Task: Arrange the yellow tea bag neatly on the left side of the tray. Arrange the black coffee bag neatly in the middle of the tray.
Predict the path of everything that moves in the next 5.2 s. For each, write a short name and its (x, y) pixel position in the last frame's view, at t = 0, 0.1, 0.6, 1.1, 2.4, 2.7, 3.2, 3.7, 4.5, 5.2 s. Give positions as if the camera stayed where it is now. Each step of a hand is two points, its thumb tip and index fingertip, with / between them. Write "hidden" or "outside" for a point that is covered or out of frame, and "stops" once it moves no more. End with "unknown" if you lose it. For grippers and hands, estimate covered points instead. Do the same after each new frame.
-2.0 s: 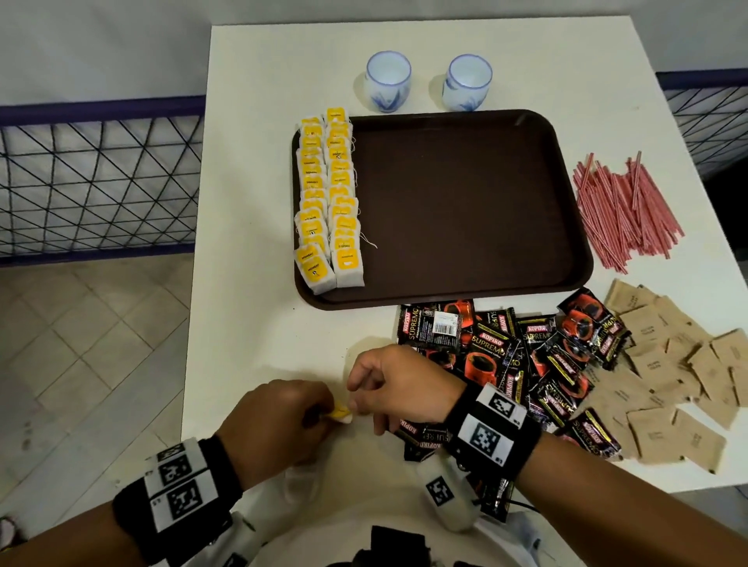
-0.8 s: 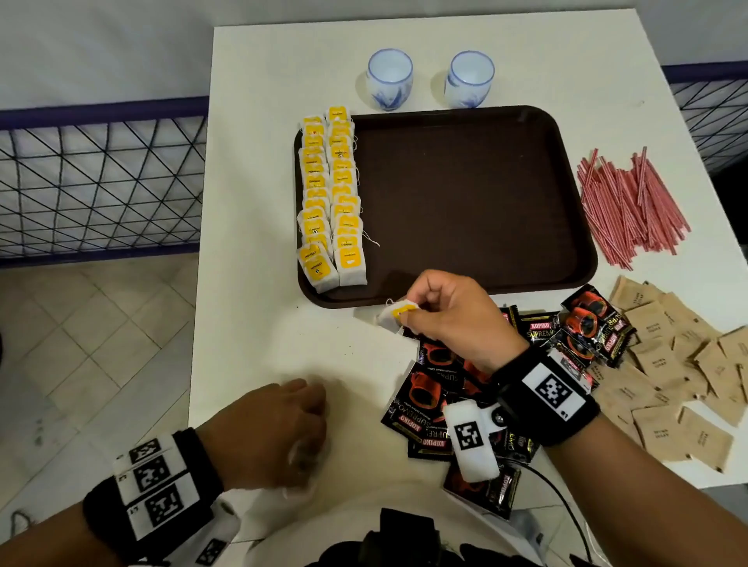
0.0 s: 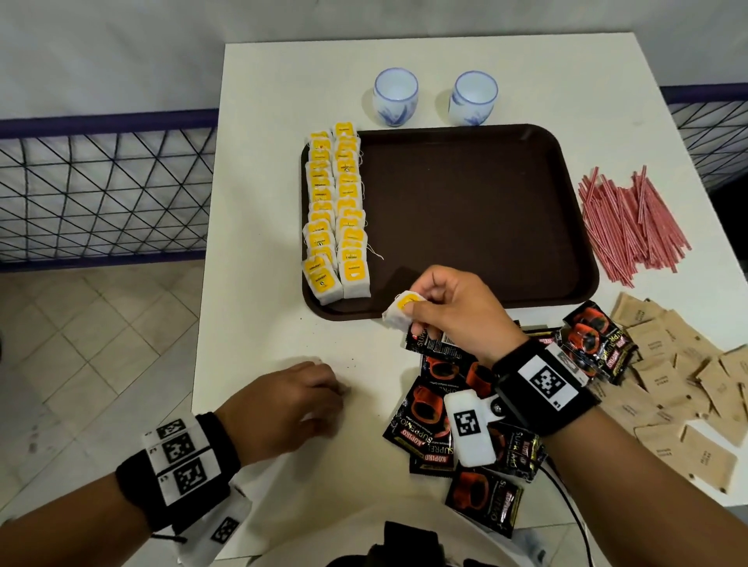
yellow-tagged tea bag: (402, 309) (398, 308) (387, 301) (368, 291) (356, 287) stops
yellow-tagged tea bag: hidden hidden (332, 376) (312, 346) (331, 296) (331, 287) stops
left hand: (330, 431)/(335, 424) (332, 418)/(337, 416) (315, 404)/(335, 398) (294, 345)/(320, 350) (335, 305)/(332, 298) (329, 298)/(328, 304) (324, 289)/(324, 279) (432, 338)/(415, 324) (502, 379)/(558, 319) (528, 368)/(557, 348)
right hand: (407, 305)/(412, 302) (403, 305)/(407, 303) (391, 296)/(398, 296) (373, 289)/(373, 285) (360, 290)/(364, 269) (357, 291)/(362, 268) (353, 284)/(362, 265) (513, 366)/(522, 350) (568, 383)/(564, 335) (572, 370)/(570, 335)

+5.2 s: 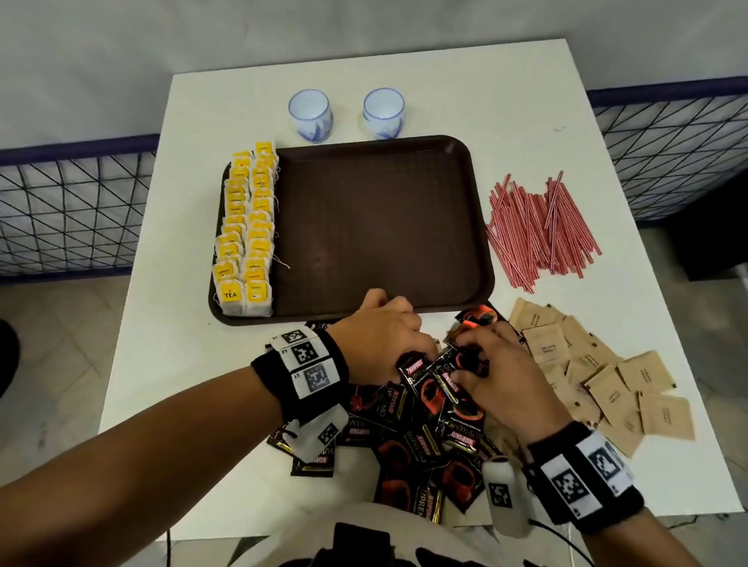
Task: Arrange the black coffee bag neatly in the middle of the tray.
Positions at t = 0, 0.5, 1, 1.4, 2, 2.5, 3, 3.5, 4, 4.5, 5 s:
black coffee sachet: hidden hidden hidden (403, 336) (337, 211) (301, 157) (310, 163) (294, 179) (272, 167) (279, 165) (272, 165)
black coffee sachet: hidden hidden (409, 289) (331, 268) (259, 248) (200, 213) (201, 250) (195, 276) (192, 271) (187, 268) (188, 266)
black coffee sachet: hidden hidden (389, 320) (314, 306) (259, 294) (200, 261) (192, 283) (182, 311) (185, 307) stops
left hand: (407, 372)/(440, 353) (396, 337)/(424, 332) (397, 303)/(416, 268) (336, 278)/(341, 273) (275, 281)/(276, 253) (211, 249)/(209, 236) (206, 272)/(209, 264) (196, 300)/(200, 291) (195, 296)/(199, 287) stops
right hand: (453, 375)/(454, 341) (453, 349)/(454, 333) (396, 326)/(403, 283) (416, 330)/(417, 325) (362, 208)/(363, 202) (320, 147)/(318, 144) (327, 153)/(324, 152) (312, 167)/(308, 166) (292, 158)/(285, 157) (298, 155)/(292, 156) (291, 155)/(287, 157)

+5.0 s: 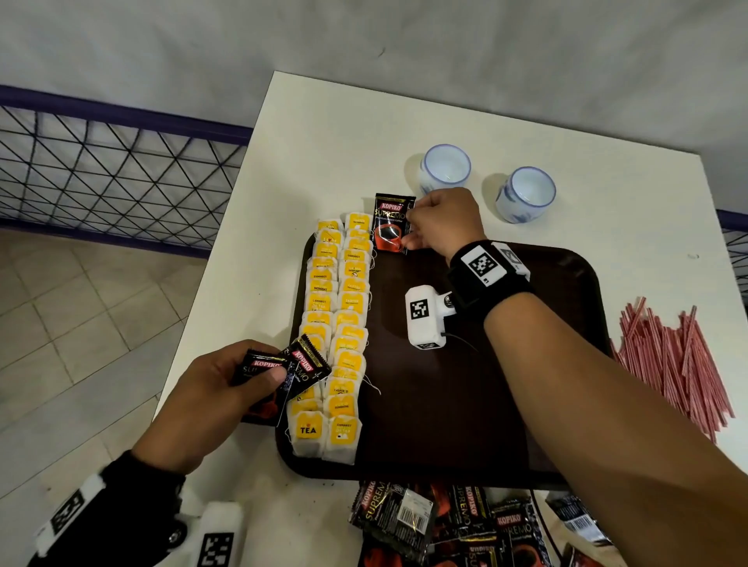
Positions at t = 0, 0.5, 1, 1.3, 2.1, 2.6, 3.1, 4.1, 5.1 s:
black coffee sachet: (392, 223) (396, 207) stops
black coffee sachet: (305, 364) (361, 285) (402, 252) (411, 238) (396, 218) stops
black coffee sachet: (264, 387) (322, 312) (359, 277) (340, 268) (371, 255) (395, 251) (385, 242) stops
left hand: (278, 374)/(288, 366) (336, 297)/(342, 281) (373, 258)/(363, 253) (353, 253)/(354, 239) (362, 235)/(369, 241) (368, 229)/(372, 237) (361, 401)/(367, 407) outside/(467, 514) outside/(482, 526)
right hand: (414, 217)/(411, 219) (407, 238)/(405, 241) (411, 257)/(431, 259) (429, 238)/(437, 237) (417, 236)/(422, 239) (419, 254)/(425, 251) (424, 251)/(431, 254) (527, 495)/(526, 493) (522, 490)/(519, 489)

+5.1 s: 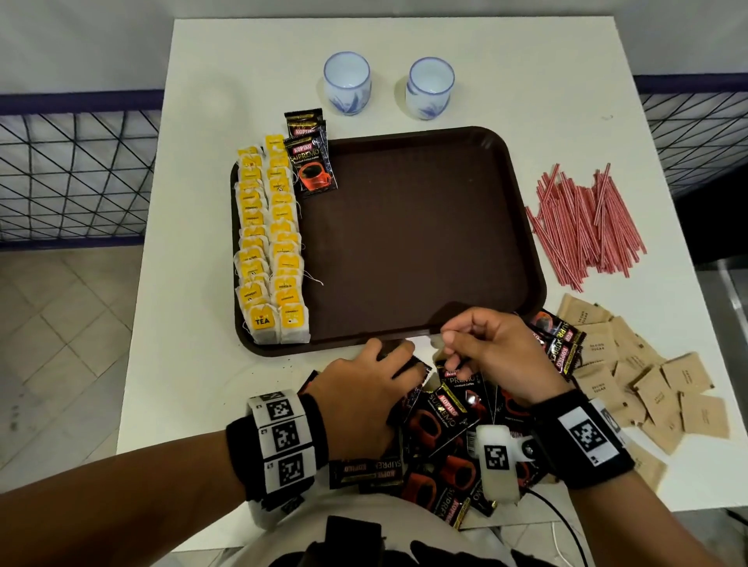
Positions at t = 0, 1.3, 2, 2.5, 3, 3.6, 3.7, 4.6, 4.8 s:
black coffee sachet: hidden (452, 370) (335, 212) (323, 175) (319, 171) (308, 173) (308, 173) (286, 139) (286, 139)
black coffee sachet: hidden (362, 289) (304, 204) (256, 185) (250, 96) (258, 95) (260, 95) (306, 134) (310, 138)
black coffee sachet: hidden (347, 332) (310, 265) (264, 225) (265, 146) (273, 150) (273, 151) hidden hidden
black coffee sachet: hidden (337, 361) (307, 287) (265, 257) (266, 171) (274, 172) (274, 172) hidden hidden
left hand: (394, 429)/(419, 373) (360, 312)/(365, 260) (316, 224)/(319, 217) (261, 204)/(269, 188) (259, 113)/(269, 102) (265, 113)/(277, 100) (266, 114)/(278, 100) (290, 159)/(300, 130) (294, 167)/(316, 139)
right hand: (445, 337)/(444, 337) (441, 381)/(448, 376) (356, 211)/(354, 200) (347, 162)/(343, 155) (341, 156)/(335, 152) (328, 157)/(315, 152) (326, 159)/(316, 153) (308, 93)/(317, 122) (311, 103)/(317, 121)

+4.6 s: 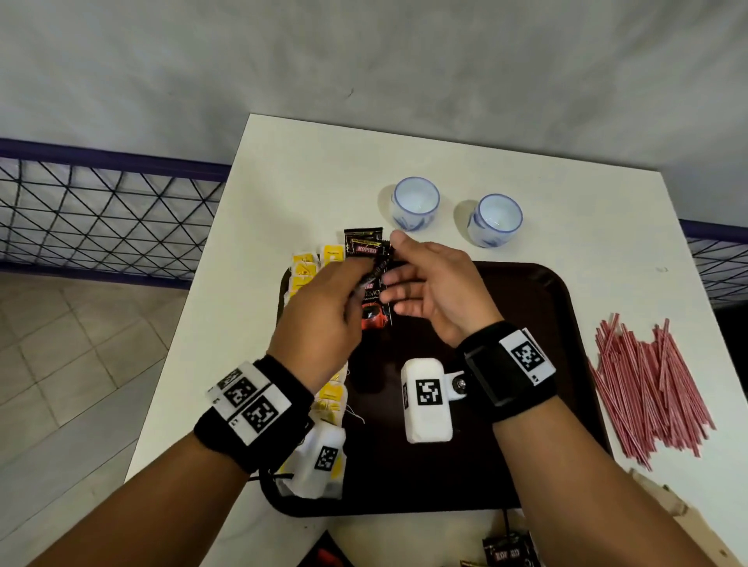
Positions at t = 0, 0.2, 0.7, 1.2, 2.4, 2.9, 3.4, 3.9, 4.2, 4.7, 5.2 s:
black coffee sachet: (381, 271) (384, 276) (402, 293) (374, 318) (365, 311) (365, 310) (364, 296) stops
black coffee sachet: hidden hidden (320, 285) (313, 297) (330, 274) (332, 275) (326, 272) (352, 288) (355, 291) (392, 268) (375, 334)
black coffee sachet: hidden hidden (321, 335) (306, 344) (320, 320) (322, 318) (322, 315) (341, 324) (342, 327) (357, 312) (317, 314)
left hand: (358, 291)/(374, 264) (361, 301)/(388, 274) (329, 294)/(339, 257) (309, 299)/(336, 271) (320, 277)/(348, 256) (326, 275)/(354, 255) (329, 271)/(339, 234) (339, 257)/(363, 249) (339, 251)/(366, 247) (334, 259)/(360, 263) (306, 284)/(314, 285)
right hand: (392, 234)/(391, 256) (393, 242)/(392, 256) (428, 267)/(420, 267) (395, 294)/(395, 295) (389, 283)/(382, 283) (383, 283)/(378, 276) (392, 277)/(392, 271) (374, 310)/(364, 293) (389, 296)/(383, 299) (408, 269)/(411, 265) (395, 321)/(397, 318)

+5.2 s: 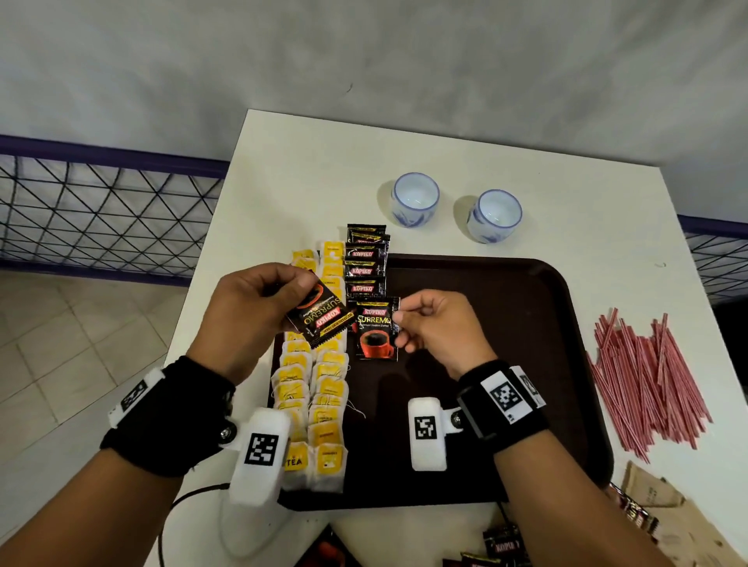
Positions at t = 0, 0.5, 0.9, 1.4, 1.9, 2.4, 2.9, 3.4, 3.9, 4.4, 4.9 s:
black coffee sachet: (375, 330) (367, 324) (370, 325) (365, 307) stops
black coffee sachet: (318, 310) (321, 323) (324, 315) (396, 319) (383, 346) (369, 344) stops
bunch of black coffee sachets: hidden hidden hidden hidden hidden hidden outside outside outside outside (471, 557)
left hand: (307, 280)/(315, 281) (317, 324)/(309, 290) (313, 320)/(316, 264) (369, 323)/(364, 323) (329, 350)/(327, 342) (322, 354)/(321, 343) (307, 413)/(317, 405) outside outside outside outside
right hand: (396, 316)/(398, 313) (384, 310)/(387, 310) (395, 310)/(393, 305) (401, 328)/(398, 312) (393, 338)/(400, 342) (377, 335)/(387, 333) (382, 333)/(383, 328) (512, 522)/(512, 503) outside/(458, 546) outside/(455, 564) outside/(486, 566)

